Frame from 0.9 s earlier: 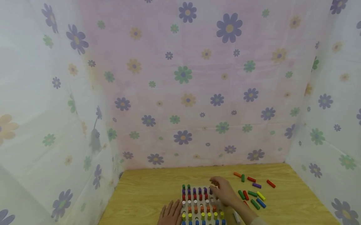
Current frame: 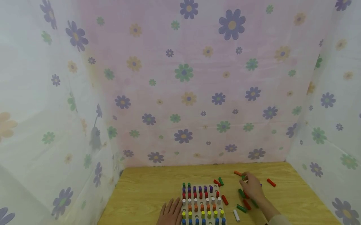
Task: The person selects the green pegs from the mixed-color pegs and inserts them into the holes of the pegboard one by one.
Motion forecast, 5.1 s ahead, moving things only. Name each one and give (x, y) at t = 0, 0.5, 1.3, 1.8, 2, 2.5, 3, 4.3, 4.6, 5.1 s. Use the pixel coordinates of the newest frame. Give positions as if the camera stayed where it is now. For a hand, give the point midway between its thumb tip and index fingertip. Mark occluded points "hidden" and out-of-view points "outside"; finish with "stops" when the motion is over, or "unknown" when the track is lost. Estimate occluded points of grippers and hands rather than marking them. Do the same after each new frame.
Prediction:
green cylindrical peg: (244, 177) (244, 177) (244, 177) (243, 176) (243, 176) (243, 177) (242, 179) (237, 175) (234, 176) (227, 180)
right hand: (237, 178) (240, 177) (240, 176) (240, 176) (240, 176) (240, 178) (241, 184) (234, 178) (233, 180) (226, 180)

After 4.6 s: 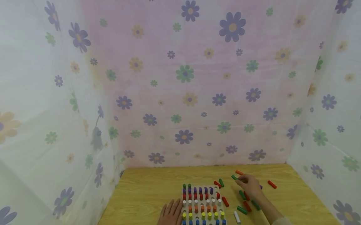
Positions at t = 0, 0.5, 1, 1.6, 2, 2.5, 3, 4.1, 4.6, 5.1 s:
green cylindrical peg: (235, 178) (228, 181) (221, 183) (213, 185) (207, 186) (201, 186) (196, 185) stops
right hand: (233, 181) (226, 181) (220, 183) (211, 184) (204, 184) (199, 185) (193, 183) (191, 181) (192, 184) (192, 184)

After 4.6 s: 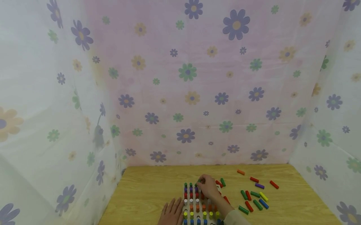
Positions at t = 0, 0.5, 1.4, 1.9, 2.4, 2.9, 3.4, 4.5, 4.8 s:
right hand: (193, 183) (194, 183) (193, 183) (192, 183) (192, 184) (192, 184) (193, 186) (224, 183) (224, 182)

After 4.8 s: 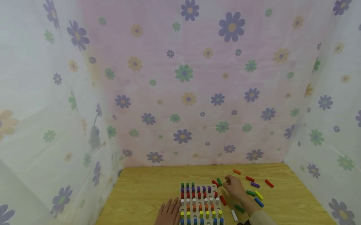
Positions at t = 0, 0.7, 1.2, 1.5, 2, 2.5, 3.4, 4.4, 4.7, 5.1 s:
green cylindrical peg: (219, 182) (219, 181) (218, 181) (219, 181) (220, 181) (221, 179) (219, 175) (213, 177) (210, 177) (206, 179)
right hand: (220, 181) (218, 183) (218, 183) (218, 184) (219, 184) (219, 183) (217, 179) (211, 178) (209, 178) (204, 179)

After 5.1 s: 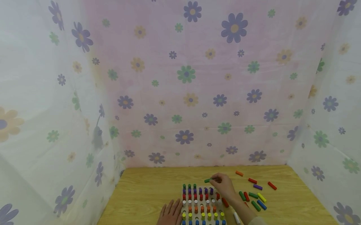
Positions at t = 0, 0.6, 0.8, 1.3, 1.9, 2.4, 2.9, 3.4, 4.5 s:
green cylindrical peg: (208, 181) (203, 183) (202, 184) stops
right hand: (206, 180) (200, 183) (199, 184) (199, 184) (198, 185) stops

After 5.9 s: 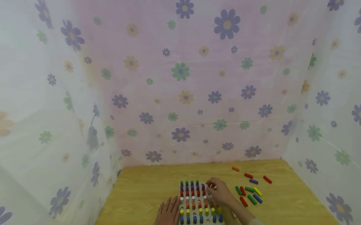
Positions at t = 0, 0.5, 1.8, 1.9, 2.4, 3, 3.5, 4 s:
green cylindrical peg: (239, 191) hidden (237, 190) (237, 190) (232, 191) (231, 187) (227, 184) (224, 181)
right hand: (202, 186) (218, 191) (236, 194) (235, 194) (231, 196) (228, 192) (226, 186) (221, 181)

